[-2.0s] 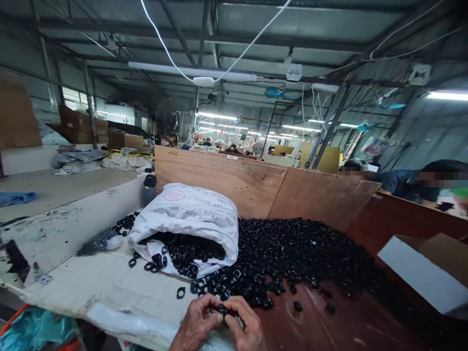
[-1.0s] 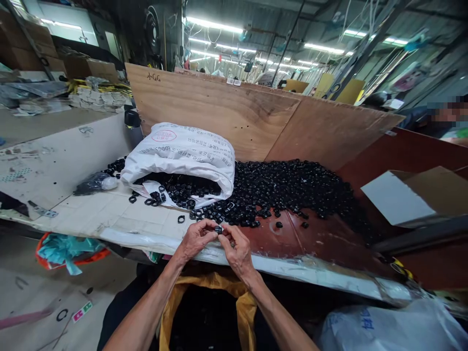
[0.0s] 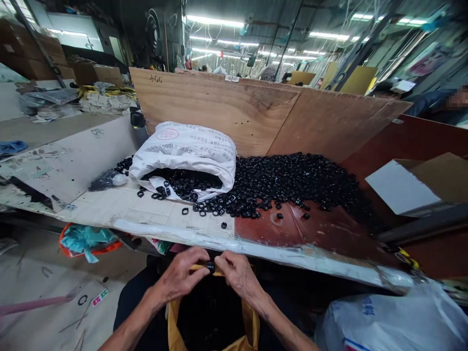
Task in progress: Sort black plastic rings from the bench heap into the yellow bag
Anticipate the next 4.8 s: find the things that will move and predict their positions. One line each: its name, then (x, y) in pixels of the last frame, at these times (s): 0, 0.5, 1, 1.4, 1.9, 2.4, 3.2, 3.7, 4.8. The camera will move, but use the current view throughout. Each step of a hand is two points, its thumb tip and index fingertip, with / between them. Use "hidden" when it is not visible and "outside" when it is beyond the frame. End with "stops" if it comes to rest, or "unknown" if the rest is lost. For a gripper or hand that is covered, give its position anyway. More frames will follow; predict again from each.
black plastic ring: (224, 225) (221, 222) (219, 222) (218, 223) (218, 222) (216, 222) (217, 240) (213, 255) hidden
left hand: (206, 265)/(209, 260) (203, 219)/(208, 214) (214, 227)/(217, 219) (216, 226)/(219, 222) (218, 226)/(220, 222) (216, 225)/(217, 221) (216, 245)/(218, 240) (214, 258)/(216, 253) (210, 216)/(209, 207)
right hand: (218, 257)/(220, 267) (223, 226)/(221, 223) (219, 224)/(219, 222) (223, 226)/(219, 221) (222, 224)/(220, 221) (221, 225)/(220, 233) (220, 242)/(218, 244) (220, 251)/(217, 259) (240, 219)/(244, 206)

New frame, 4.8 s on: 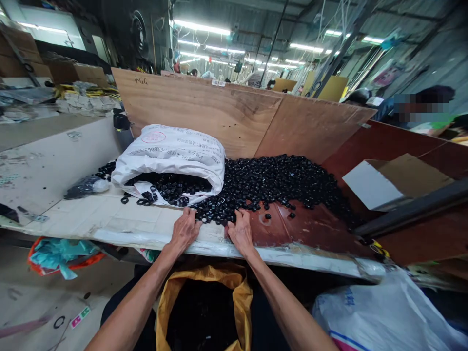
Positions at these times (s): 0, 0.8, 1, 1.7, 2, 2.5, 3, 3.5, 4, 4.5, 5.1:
left hand: (200, 221)/(198, 211) (203, 228)/(203, 230) (204, 233)/(205, 229) (203, 232)/(206, 222) (202, 228)/(206, 222) (203, 228)/(204, 221) (206, 230)/(207, 226) (206, 230)/(208, 227) (203, 228)/(204, 226) stops
right hand: (230, 222)/(233, 209) (221, 231)/(218, 229) (222, 230)/(219, 229) (216, 230)/(218, 226) (212, 229)/(210, 225) (209, 228)/(207, 219) (208, 226)/(206, 226) (210, 228)/(208, 229) (204, 225)/(206, 230) (203, 225)/(200, 224) (203, 229)/(202, 229)

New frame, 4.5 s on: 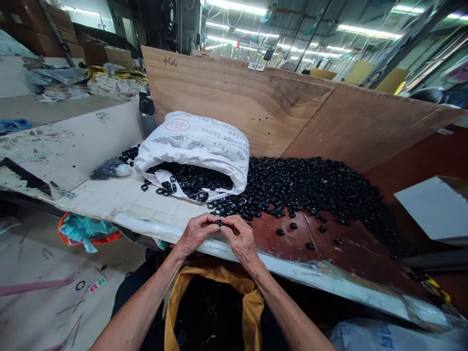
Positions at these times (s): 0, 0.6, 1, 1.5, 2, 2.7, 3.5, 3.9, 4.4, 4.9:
black plastic ring: (219, 223) (220, 226) (221, 247) (220, 273) hidden hidden hidden hidden hidden hidden
black plastic ring: hidden hidden (233, 234) (233, 234) (231, 232) (224, 226) stops
left hand: (219, 227)/(220, 223) (219, 228)/(222, 225) (219, 250)/(222, 246) (219, 279)/(225, 276) (219, 224)/(219, 220) (223, 231)/(223, 223) (221, 227)/(218, 223) (222, 231)/(223, 224) (222, 231)/(224, 225) (222, 232)/(225, 227)
right hand: (223, 225)/(220, 224) (223, 230)/(222, 229) (225, 251)/(221, 252) (225, 271)/(222, 275) (231, 234)/(228, 232) (229, 230)/(225, 225) (227, 233)/(226, 228) (228, 232)/(228, 227) (228, 230)/(225, 228) (229, 229)/(230, 222)

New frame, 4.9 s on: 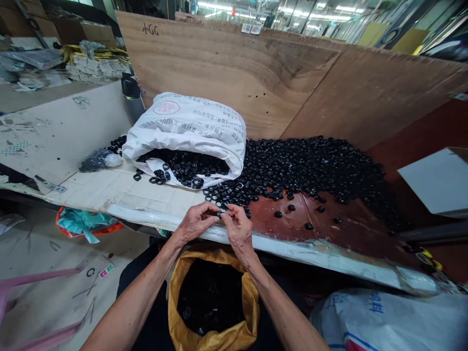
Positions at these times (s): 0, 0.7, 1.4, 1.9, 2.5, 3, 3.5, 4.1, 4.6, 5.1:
black plastic ring: (220, 213) (218, 212) (216, 242) (219, 249) hidden hidden hidden hidden hidden hidden
left hand: (217, 218)/(220, 213) (216, 216)/(217, 211) (215, 248)/(216, 242) (219, 254)/(220, 247) (217, 208)/(221, 203) (220, 211)/(219, 204) (223, 214)/(227, 207) stops
right hand: (224, 214)/(225, 208) (219, 221)/(221, 219) (220, 244)/(216, 247) (224, 253)/(220, 252) (229, 213)/(226, 207) (231, 213)/(225, 205) (232, 213)/(226, 206) (228, 212)/(229, 206) (228, 212)/(227, 219) (229, 212)/(225, 212)

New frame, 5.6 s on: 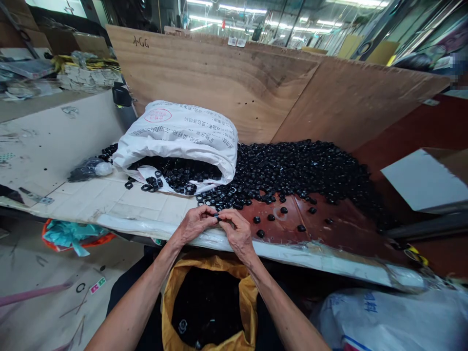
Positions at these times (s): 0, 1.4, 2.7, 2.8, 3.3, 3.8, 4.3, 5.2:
black plastic ring: (217, 215) (216, 237) hidden hidden hidden hidden hidden hidden
left hand: (218, 220)/(218, 216) (213, 240)/(220, 237) (219, 223)/(221, 216) (221, 214)/(226, 208) (213, 220)/(215, 209) (215, 219)/(216, 212) (216, 221)/(217, 218) (214, 220)/(215, 216)
right hand: (223, 220)/(219, 219) (220, 231)/(220, 244) (239, 231)/(237, 223) (239, 223)/(236, 212) (238, 221)/(236, 217) (225, 219)/(222, 212) (220, 218)/(217, 219) (220, 221)/(219, 226)

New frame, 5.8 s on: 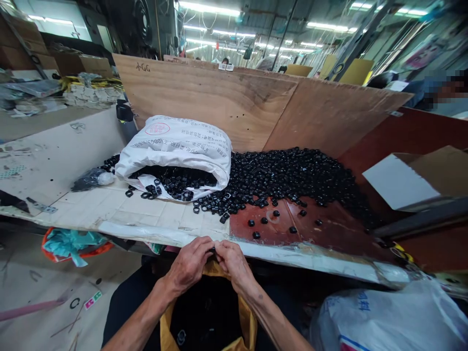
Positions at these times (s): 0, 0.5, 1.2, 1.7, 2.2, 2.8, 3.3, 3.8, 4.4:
black plastic ring: (223, 219) (223, 219) (216, 216) (204, 214) stops
left hand: (207, 253)/(217, 245) (200, 218)/(195, 212) (202, 217)/(203, 211) (202, 218)/(204, 211) (204, 220)/(205, 213) (201, 223)/(203, 218) (202, 219)/(203, 216) (200, 215)/(200, 210) (201, 219)/(202, 212)
right hand: (215, 241)/(220, 255) (220, 227)/(222, 221) (215, 220)/(215, 216) (207, 217)/(206, 214) (208, 218)/(204, 216) (204, 220)/(205, 217) (205, 215)/(204, 214) (204, 213)/(203, 220) (207, 219)/(205, 218)

